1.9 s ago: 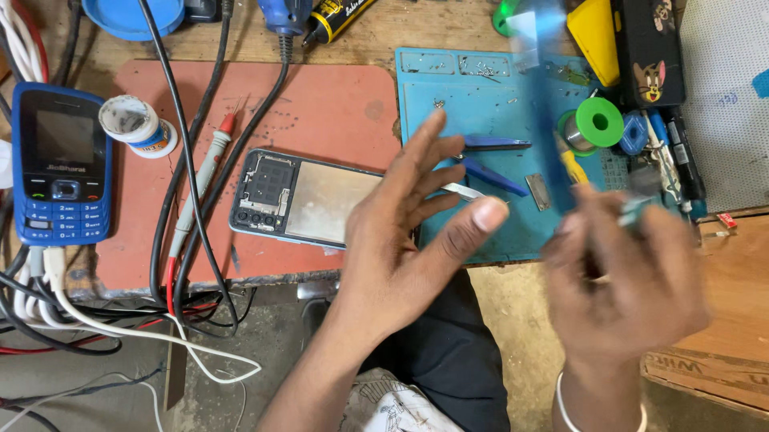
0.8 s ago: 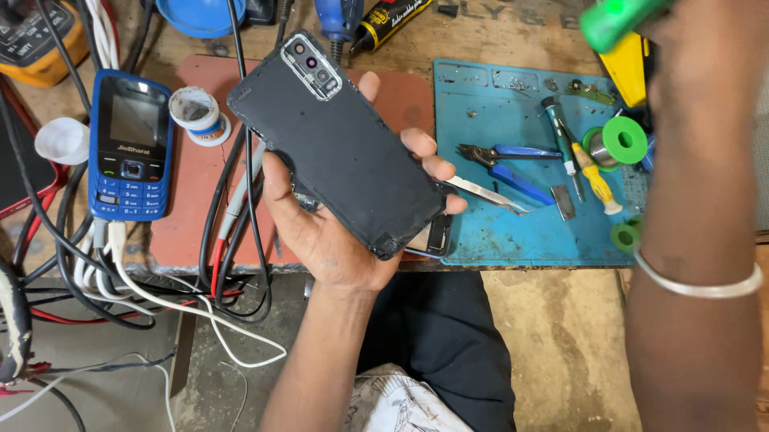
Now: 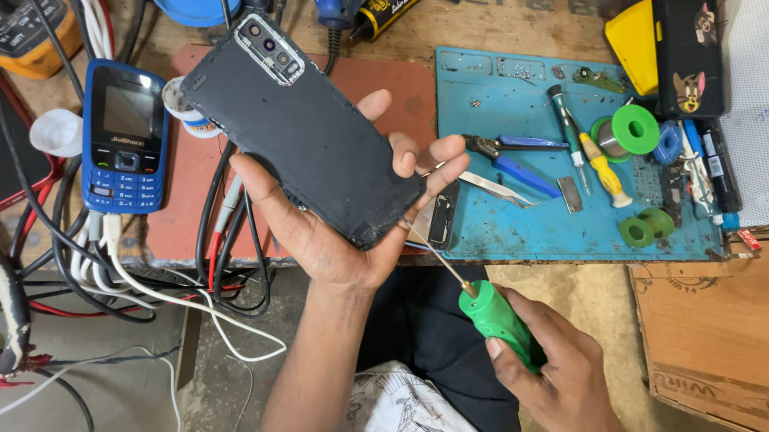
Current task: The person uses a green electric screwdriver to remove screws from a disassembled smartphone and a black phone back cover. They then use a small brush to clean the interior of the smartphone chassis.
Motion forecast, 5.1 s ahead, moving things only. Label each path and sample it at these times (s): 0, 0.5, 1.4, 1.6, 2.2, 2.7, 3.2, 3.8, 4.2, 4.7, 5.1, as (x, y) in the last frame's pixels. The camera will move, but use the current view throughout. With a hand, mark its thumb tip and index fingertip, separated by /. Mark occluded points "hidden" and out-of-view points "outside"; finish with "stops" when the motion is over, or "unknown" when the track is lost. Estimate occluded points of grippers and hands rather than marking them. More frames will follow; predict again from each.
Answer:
black phone back cover: (303, 130) (310, 129) (327, 127) (329, 128) (380, 131) (414, 146) (425, 149) (422, 149) (431, 151) (421, 149) (428, 180)
green electric screwdriver: (496, 322) (498, 307) (518, 298) (522, 296) (545, 292) (565, 288) (559, 275) (562, 275) (565, 257) (585, 243) (547, 288)
left hand: (229, 174)/(380, 111) (235, 172)/(382, 118) (249, 164)/(401, 117) (250, 163)/(404, 123) (300, 132)/(455, 150) (339, 132)/(472, 138) (356, 131)/(468, 125) (349, 129)/(473, 132) (361, 129)/(479, 127) (347, 132)/(467, 125) (437, 237)/(444, 105)
right hand: (494, 341)/(502, 289) (495, 327)/(506, 278) (515, 317)/(527, 269) (516, 316)/(529, 268) (537, 311)/(552, 260) (555, 301)/(572, 251) (549, 290)/(568, 241) (556, 290)/(574, 240) (557, 274)/(578, 225) (577, 266)/(593, 221) (532, 293)/(524, 259)

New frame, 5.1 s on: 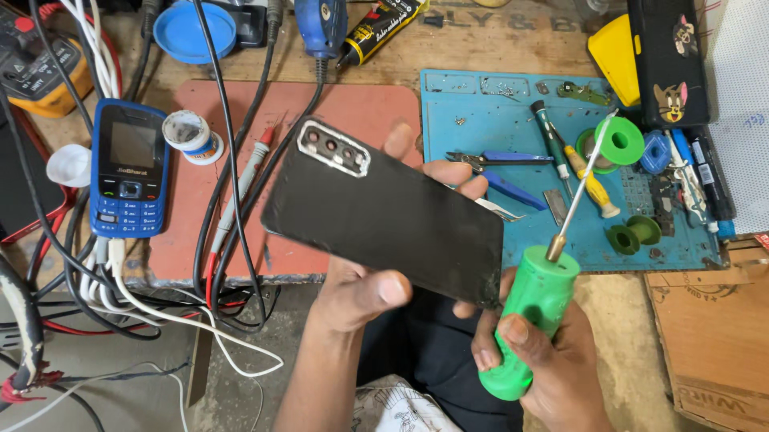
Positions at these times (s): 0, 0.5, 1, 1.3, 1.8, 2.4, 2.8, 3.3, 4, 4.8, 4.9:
black phone back cover: (384, 214) (492, 275) (298, 148) (277, 155) (261, 160) (265, 164) (267, 169) (275, 158) stops
green electric screwdriver: (531, 314) (667, 216) (464, 345) (438, 352) (436, 344) (442, 347) (456, 341) (439, 343) (447, 339) (443, 339) (441, 340)
left hand: (385, 275)/(404, 135) (332, 230)/(505, 235) (223, 183)/(345, 109) (203, 206)/(315, 106) (196, 226)/(311, 119) (197, 217)/(308, 126) (199, 217)/(306, 124) (209, 205)/(313, 118) (209, 201)/(318, 120) (207, 202)/(312, 122) (206, 204)/(309, 121)
right hand: (514, 321)/(508, 284) (582, 233)/(617, 204) (457, 366)/(458, 303) (434, 373)/(439, 315) (432, 364)/(435, 307) (440, 366)/(442, 312) (451, 365)/(455, 311) (436, 361)/(437, 307) stops

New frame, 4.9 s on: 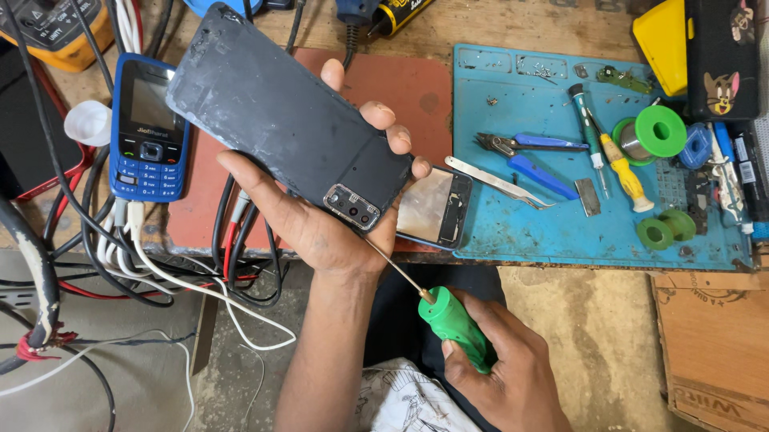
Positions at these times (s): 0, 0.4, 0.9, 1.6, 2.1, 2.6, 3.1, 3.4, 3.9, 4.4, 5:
black phone back cover: (288, 118) (283, 124) (285, 127) (290, 121) (284, 122) (286, 126) (292, 127) (298, 126) (308, 119) (307, 117) (323, 126)
green electric screwdriver: (453, 326) (448, 329) (450, 329) (454, 329) (450, 328) (448, 329) (442, 323) (457, 312) (460, 311) (454, 305) (473, 303)
left hand: (217, 165)/(333, 79) (212, 176)/(321, 82) (215, 171)/(325, 83) (217, 169)/(334, 94) (213, 173)/(329, 91) (216, 175)/(324, 89) (223, 172)/(323, 87) (227, 167)/(334, 86) (232, 156)/(350, 85) (229, 154)/(353, 85) (242, 157)/(374, 96)
right hand: (451, 347)/(454, 291) (443, 347)/(446, 293) (444, 345)/(448, 292) (449, 347)/(454, 293) (447, 347)/(451, 294) (444, 346)/(448, 294) (438, 341)/(442, 288) (451, 328)/(454, 280) (453, 327)/(460, 280) (449, 321)/(454, 276) (468, 321)/(477, 276)

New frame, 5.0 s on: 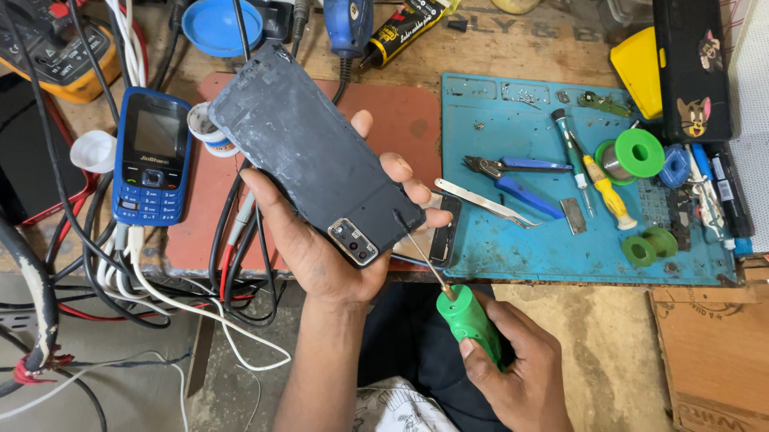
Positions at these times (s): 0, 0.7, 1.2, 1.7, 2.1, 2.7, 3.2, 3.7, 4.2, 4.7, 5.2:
black phone back cover: (316, 155) (317, 155) (317, 156) (320, 155) (322, 154) (324, 155) (325, 154) (326, 155) (326, 155) (334, 156) (368, 159)
green electric screwdriver: (467, 324) (479, 332) (490, 332) (487, 336) (486, 333) (493, 327) (492, 331) (495, 329) (496, 327) (501, 329) (520, 336)
left hand: (238, 185)/(364, 126) (238, 185)/(370, 131) (241, 189)/(371, 135) (243, 190)/(378, 134) (245, 188)/(380, 136) (247, 187)/(381, 136) (248, 186)/(381, 137) (251, 188)/(382, 138) (251, 187)/(385, 139) (260, 180)/(390, 135) (288, 156)/(419, 144)
right hand: (463, 342)/(471, 296) (474, 352)/(481, 304) (486, 351)/(493, 303) (482, 354)/(491, 306) (482, 351)/(489, 303) (488, 343)/(498, 300) (485, 348)/(493, 302) (490, 346)/(500, 301) (493, 345)/(503, 300) (499, 347)/(506, 301) (517, 356)/(523, 304)

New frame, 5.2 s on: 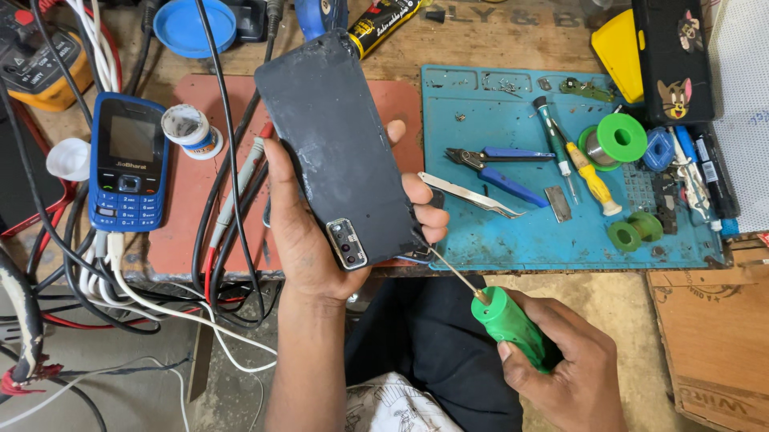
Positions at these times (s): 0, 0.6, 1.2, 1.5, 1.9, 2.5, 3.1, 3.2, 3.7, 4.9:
black phone back cover: (339, 150) (355, 154) (343, 149) (332, 146) (346, 157) (366, 239) (356, 254) (354, 256) (349, 258) (358, 211)
green electric screwdriver: (507, 325) (513, 322) (509, 313) (500, 311) (502, 306) (521, 302) (513, 298) (512, 298) (518, 294) (534, 320)
left hand: (255, 150)/(391, 132) (273, 150)/(408, 146) (258, 162)/(396, 151) (249, 164)/(401, 165) (269, 162)/(417, 171) (303, 226)/(419, 160) (296, 238)/(427, 159) (296, 237)/(428, 160) (293, 230)/(427, 166) (299, 177)/(389, 139)
right hand: (505, 346)/(510, 293) (510, 342)/(513, 286) (506, 333)/(515, 281) (495, 330)/(505, 282) (495, 328)/(508, 273) (517, 320)/(526, 269) (506, 318)/(520, 266) (505, 318)/(517, 266) (511, 312)/(524, 260) (532, 344)/(534, 291)

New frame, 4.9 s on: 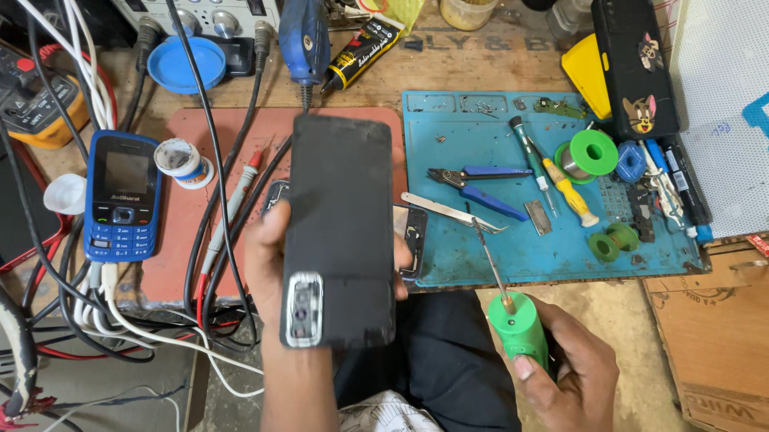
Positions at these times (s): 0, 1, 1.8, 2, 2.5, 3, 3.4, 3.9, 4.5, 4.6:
black phone back cover: (340, 230) (318, 156) stops
green electric screwdriver: (519, 331) (427, 406) outside (482, 415) (498, 400) (656, 229) (643, 206) (621, 229) stops
open smartphone chassis: (408, 240) (408, 240) (408, 240) (408, 240) (408, 240) (333, 240) stops
left hand: (277, 201)/(367, 160) (381, 297)/(413, 314) outside (258, 428)/outside (351, 366)/(326, 372) (379, 289)/(344, 241) (409, 290)/(372, 215) (418, 290)/(367, 216) (417, 291)/(363, 210) (415, 291)/(360, 208)
right hand: (521, 356)/(521, 302) (444, 415)/(418, 354) outside/(423, 404) outside/(471, 382) (506, 416)/(495, 351) (637, 239)/(692, 217) (643, 218)/(678, 201) (464, 244)/(474, 194) (417, 232)/(354, 163) (411, 230)/(347, 167)

